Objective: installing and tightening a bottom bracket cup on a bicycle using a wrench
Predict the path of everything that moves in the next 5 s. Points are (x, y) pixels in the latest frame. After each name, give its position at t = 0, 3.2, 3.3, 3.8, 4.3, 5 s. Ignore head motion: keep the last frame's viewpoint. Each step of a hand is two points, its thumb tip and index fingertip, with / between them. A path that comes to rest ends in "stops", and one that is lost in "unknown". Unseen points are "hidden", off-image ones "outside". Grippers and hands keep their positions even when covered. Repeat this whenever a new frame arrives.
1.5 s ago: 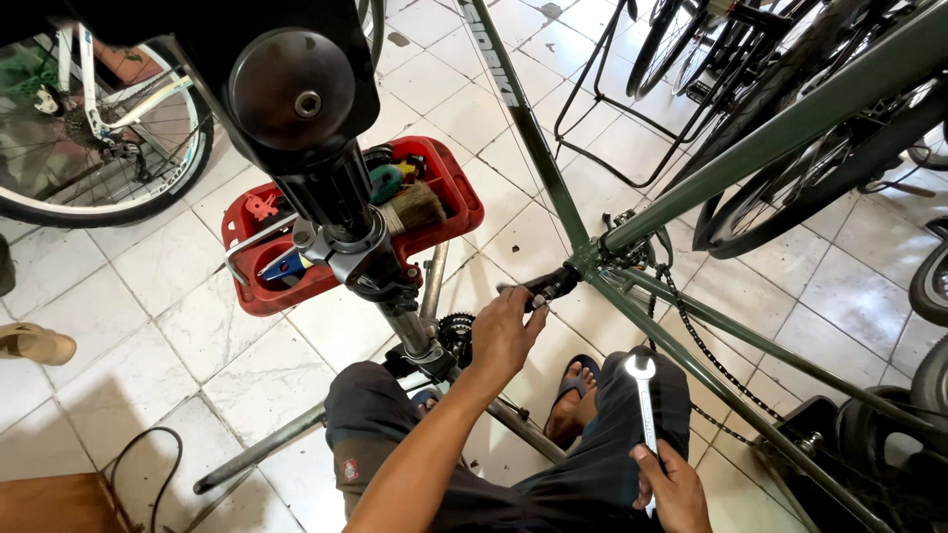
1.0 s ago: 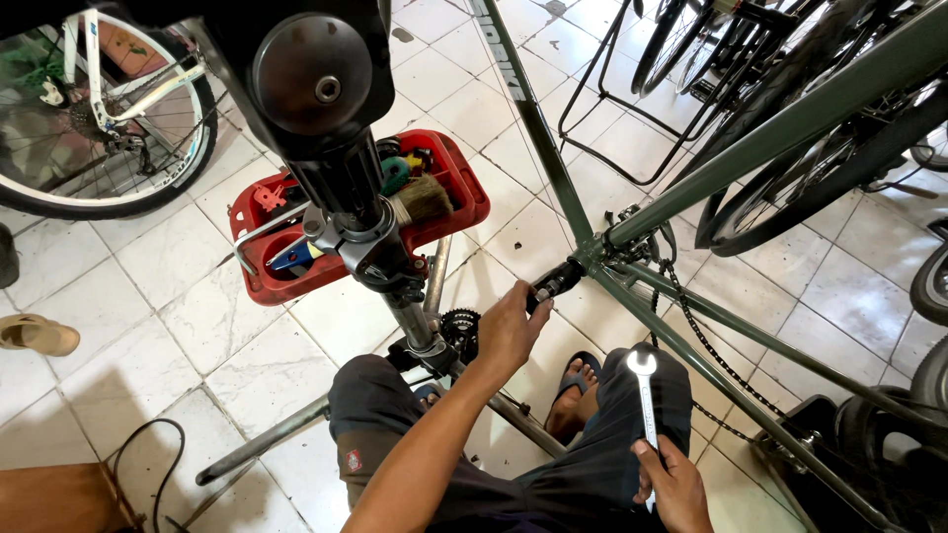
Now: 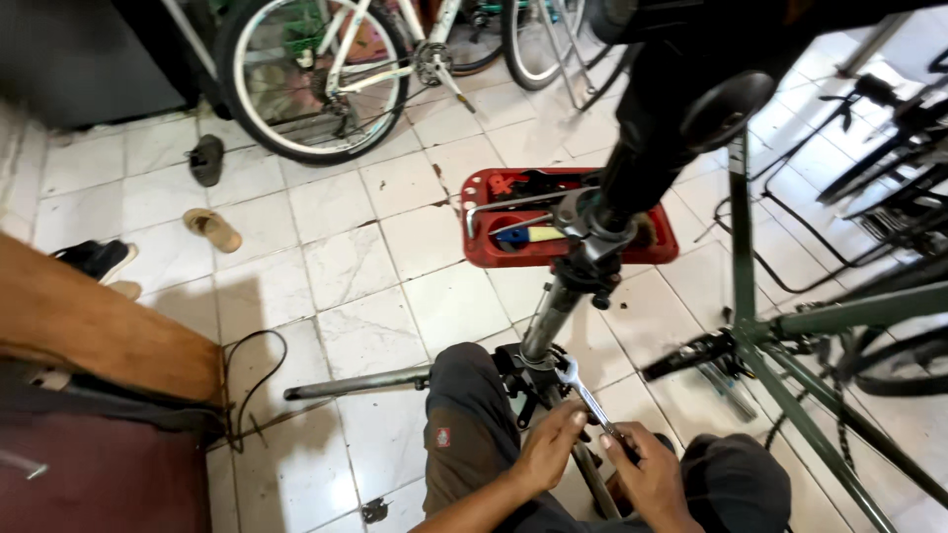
large shiny open-end wrench: (595, 407) outside outside hidden hidden hidden
dull steel open-end wrench: hidden hidden hidden (530, 463) (629, 515) (730, 453)
left hand: (584, 414)/(599, 409) outside outside (483, 477)/(492, 467) (619, 498)/(609, 489) (668, 375)/(649, 339)
right hand: (606, 440)/(607, 436) (641, 177)/(623, 170) (650, 172)/(619, 175) (546, 470)/(532, 445) (624, 522)/(615, 514) (733, 480)/(713, 467)

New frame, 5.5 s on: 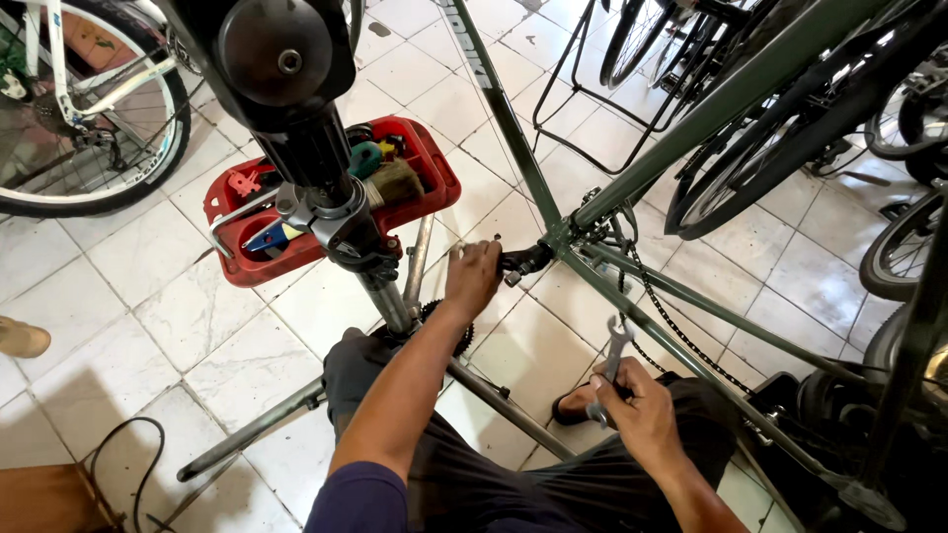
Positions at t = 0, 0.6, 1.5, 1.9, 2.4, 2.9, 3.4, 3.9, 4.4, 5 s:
dull steel open-end wrench: (612, 367) (569, 301) (558, 296) (555, 298) (544, 301) (541, 322) (564, 296) (544, 302) (551, 349) (556, 392)
black crank arm: (520, 261) (538, 271) (535, 272) (538, 271) (537, 270) (531, 272) (518, 257) (523, 274) (526, 282) (518, 267)
left hand: (495, 272)/(494, 259) (536, 304)/(524, 303) (520, 293)/(512, 282) (524, 294)/(515, 282) (524, 296)/(515, 282) (511, 295)/(507, 282) (481, 233)/(486, 231) (507, 295)/(505, 281) (523, 306)/(517, 296) (525, 275)/(517, 290)
right hand: (596, 380)/(597, 378) (562, 306)/(557, 292) (558, 300)/(561, 296) (550, 301)/(554, 295) (541, 301)/(547, 306) (539, 324)/(541, 329) (556, 298)/(560, 300) (538, 304)/(544, 312) (541, 345)/(543, 350) (548, 383)/(548, 387)

